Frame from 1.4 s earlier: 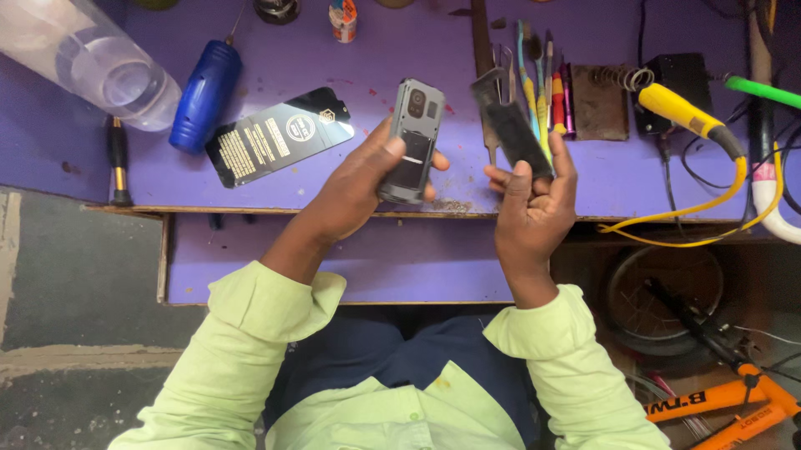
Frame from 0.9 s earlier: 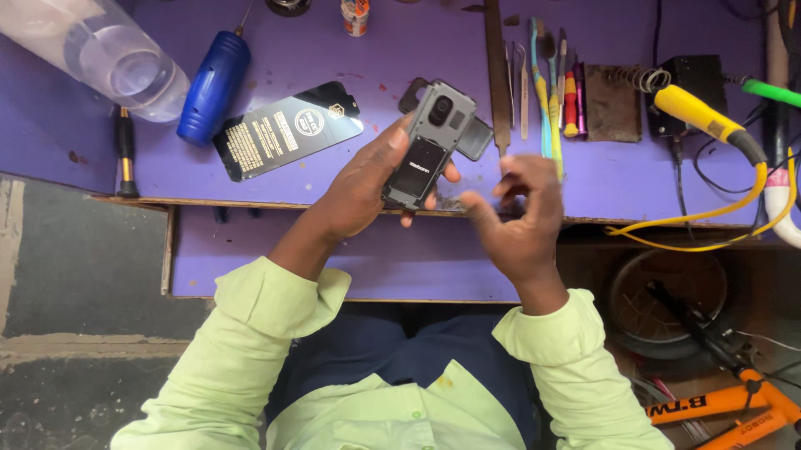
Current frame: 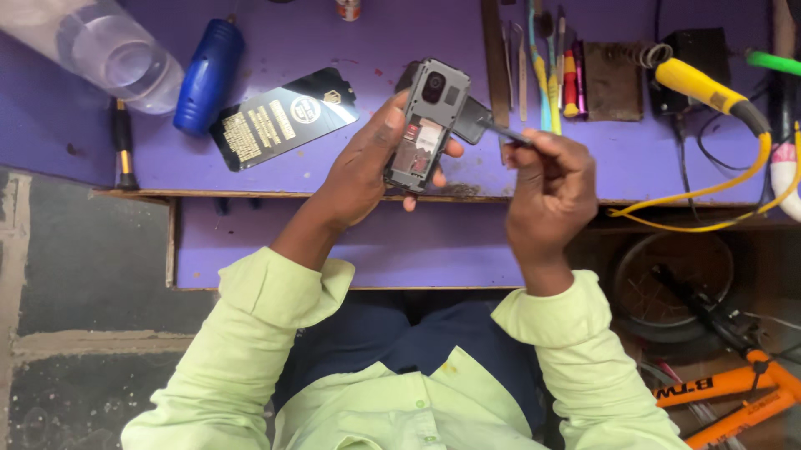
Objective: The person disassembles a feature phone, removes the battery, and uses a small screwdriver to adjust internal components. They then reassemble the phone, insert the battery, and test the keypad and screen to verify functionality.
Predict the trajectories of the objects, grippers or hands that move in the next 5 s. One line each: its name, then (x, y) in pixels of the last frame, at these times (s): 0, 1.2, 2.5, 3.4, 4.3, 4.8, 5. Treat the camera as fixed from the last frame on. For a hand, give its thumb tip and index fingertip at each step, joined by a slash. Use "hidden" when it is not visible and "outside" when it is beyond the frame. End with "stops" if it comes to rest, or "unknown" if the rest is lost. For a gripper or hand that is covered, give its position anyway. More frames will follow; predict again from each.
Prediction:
grey feature phone: (427, 126) (411, 110) (418, 108) (428, 117) (426, 121) (418, 124) (391, 137)
phone battery: (507, 134) (453, 119) stops
red and yellow screwdriver: (571, 82) (571, 82) (571, 82) (571, 82) (564, 125) (521, 204) (527, 190)
left hand: (392, 108)/(435, 86) (370, 101)/(417, 74) (377, 106)/(419, 76) (394, 112)/(433, 94) (393, 119)/(429, 97) (396, 126)/(410, 110) (389, 147)/(379, 135)
right hand: (524, 154)/(541, 142) (493, 141)/(497, 138) (585, 116)/(597, 113) (540, 126)/(563, 110) (557, 136)/(577, 130) (537, 215)/(583, 200) (538, 202)/(577, 184)

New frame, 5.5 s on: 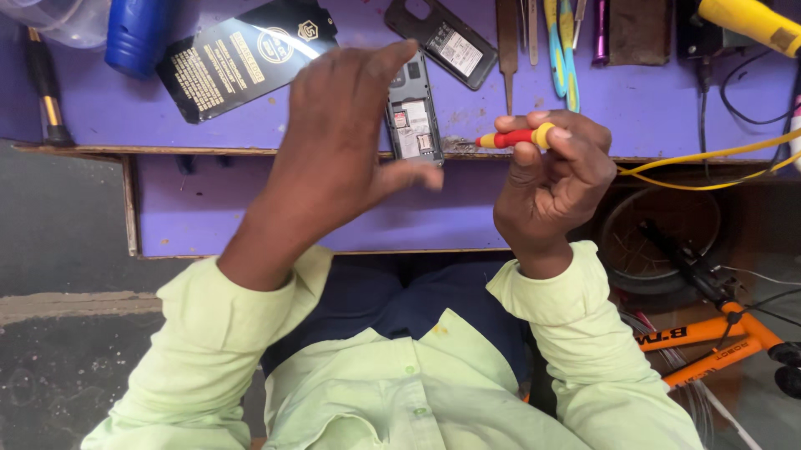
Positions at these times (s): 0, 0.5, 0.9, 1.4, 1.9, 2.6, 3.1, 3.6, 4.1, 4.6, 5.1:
grey feature phone: (412, 106) (409, 109) (416, 207) (406, 195) stops
red and yellow screwdriver: (513, 138) (495, 157) (540, 193) (457, 229) (459, 230) (464, 240) (466, 233) (458, 235) stops
left hand: (438, 186)/(399, 55) (424, 190)/(389, 37) (444, 258)/(393, 174) (416, 257)/(383, 167) (410, 247)/(383, 161) (410, 245)/(393, 150) (416, 240)/(390, 146) (417, 239)/(387, 144) (414, 241)/(383, 149) (416, 244)/(382, 152) (418, 239)/(388, 161)
right hand: (516, 154)/(557, 136) (501, 169)/(541, 152) (542, 208)/(587, 190) (449, 238)/(474, 229) (447, 246)/(470, 233) (444, 255)/(470, 242) (438, 250)/(481, 242) (445, 252)/(464, 245) (448, 253)/(474, 243) (450, 251)/(472, 235) (447, 238)/(469, 237)

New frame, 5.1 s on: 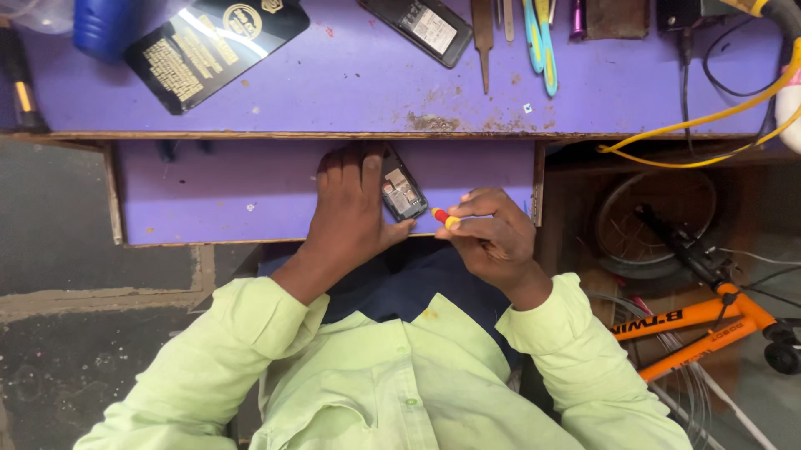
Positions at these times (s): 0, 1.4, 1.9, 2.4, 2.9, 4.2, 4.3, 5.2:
grey feature phone: (400, 185) (358, 28) (366, 36) (369, 37) (370, 34) (362, 39) (363, 38) (369, 35)
red and yellow screwdriver: (444, 217) (425, 19) (444, 5) (457, 9) (464, 3) (399, 45) (394, 47) (401, 33)
left hand: (409, 229)/(376, 151) (390, 98)/outside (405, 114)/outside (410, 117)/outside (408, 115)/outside (398, 107)/outside (403, 106)/outside (401, 106)/outside
right hand: (436, 227)/(457, 225) (416, 60)/outside (466, 13)/outside (465, 17)/outside (480, 13)/outside (401, 56)/(414, 0) (397, 110)/(416, 17) (401, 49)/outside

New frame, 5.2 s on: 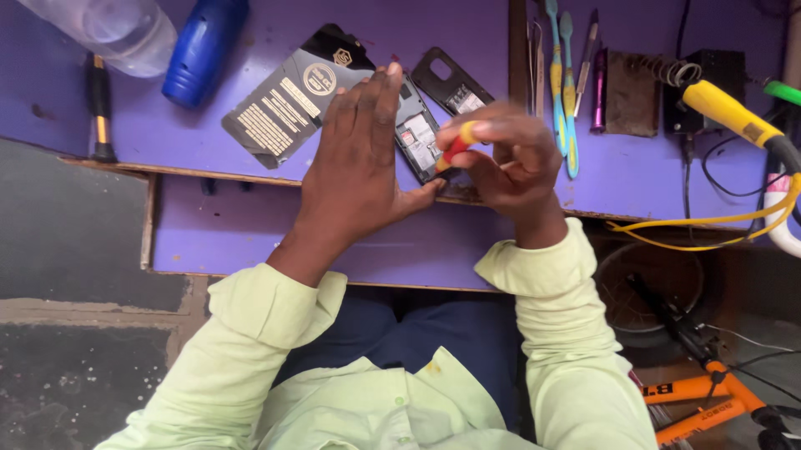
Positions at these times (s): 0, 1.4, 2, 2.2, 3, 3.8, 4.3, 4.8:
grey feature phone: (419, 130) (422, 127) (420, 130) (419, 130) (428, 130) (430, 139) (436, 147) (430, 148)
red and yellow screwdriver: (456, 148) (482, 113) (447, 119) (449, 118) (449, 129) (441, 109) (443, 143) (447, 132)
left hand: (434, 186)/(389, 68) (437, 186)/(390, 66) (437, 187)/(390, 65) (437, 186)/(390, 66) (442, 196)/(407, 53) (447, 198)/(402, 48) (443, 201)/(411, 61) (448, 205)/(409, 62)
right hand: (451, 157)/(476, 121) (487, 126)/(519, 90) (438, 139)/(472, 104) (423, 143)/(467, 96) (425, 157)/(464, 103) (441, 126)/(457, 85) (446, 145)/(445, 117) (440, 144)/(460, 115)

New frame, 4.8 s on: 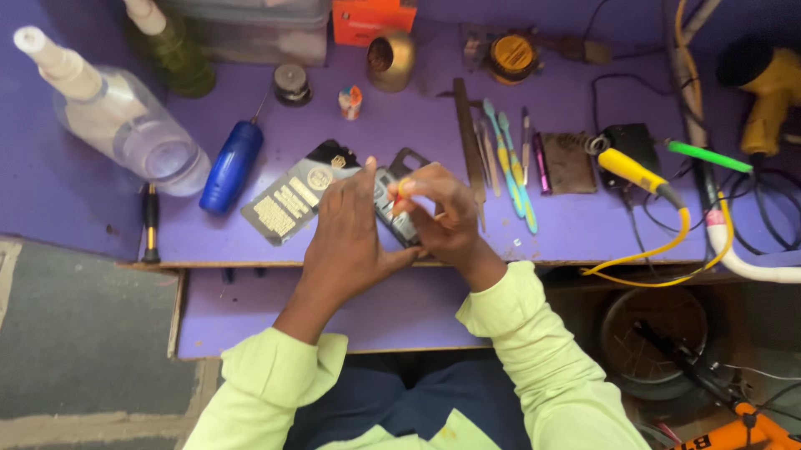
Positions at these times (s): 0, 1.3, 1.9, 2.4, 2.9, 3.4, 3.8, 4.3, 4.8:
red and yellow screwdriver: (399, 196) (435, 167) (423, 170) (422, 170) (438, 175) (433, 176) (433, 172) (435, 170) (434, 161)
right hand: (397, 206)/(405, 183) (440, 163)/(451, 138) (425, 168)/(436, 149) (417, 177)/(429, 151) (430, 179)/(455, 157) (424, 182)/(451, 158) (436, 172)/(447, 147) (431, 171)/(450, 146) (442, 167)/(453, 143)

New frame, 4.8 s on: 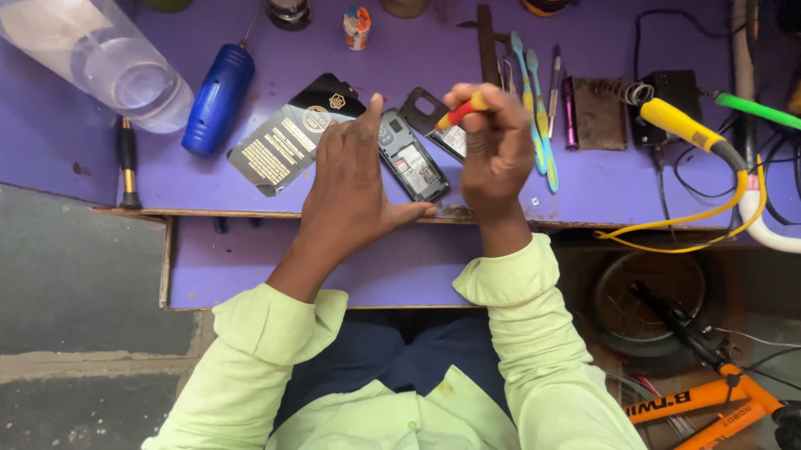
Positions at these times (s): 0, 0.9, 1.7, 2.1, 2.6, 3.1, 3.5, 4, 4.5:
grey feature phone: (411, 156) (412, 162) (410, 161) (408, 161) (402, 163) (400, 164) (400, 169) (406, 161) (398, 182)
red and yellow screwdriver: (459, 112) (426, 100) (426, 111) (441, 103) (409, 119) (403, 120) (393, 123) (429, 95) (431, 87)
left hand: (428, 216)/(373, 98) (430, 216)/(375, 101) (427, 217)/(374, 102) (425, 216)/(372, 100) (426, 216)/(370, 99) (426, 217)/(369, 99) (426, 216)/(365, 99) (426, 216)/(368, 98) (399, 243)/(374, 106)
right hand: (468, 121)/(485, 92) (405, 107)/(436, 76) (415, 128)/(438, 103) (446, 106)/(471, 75) (396, 137)/(419, 109) (381, 144)/(414, 107) (379, 141)/(395, 99) (428, 104)/(460, 71) (426, 96)/(450, 56)

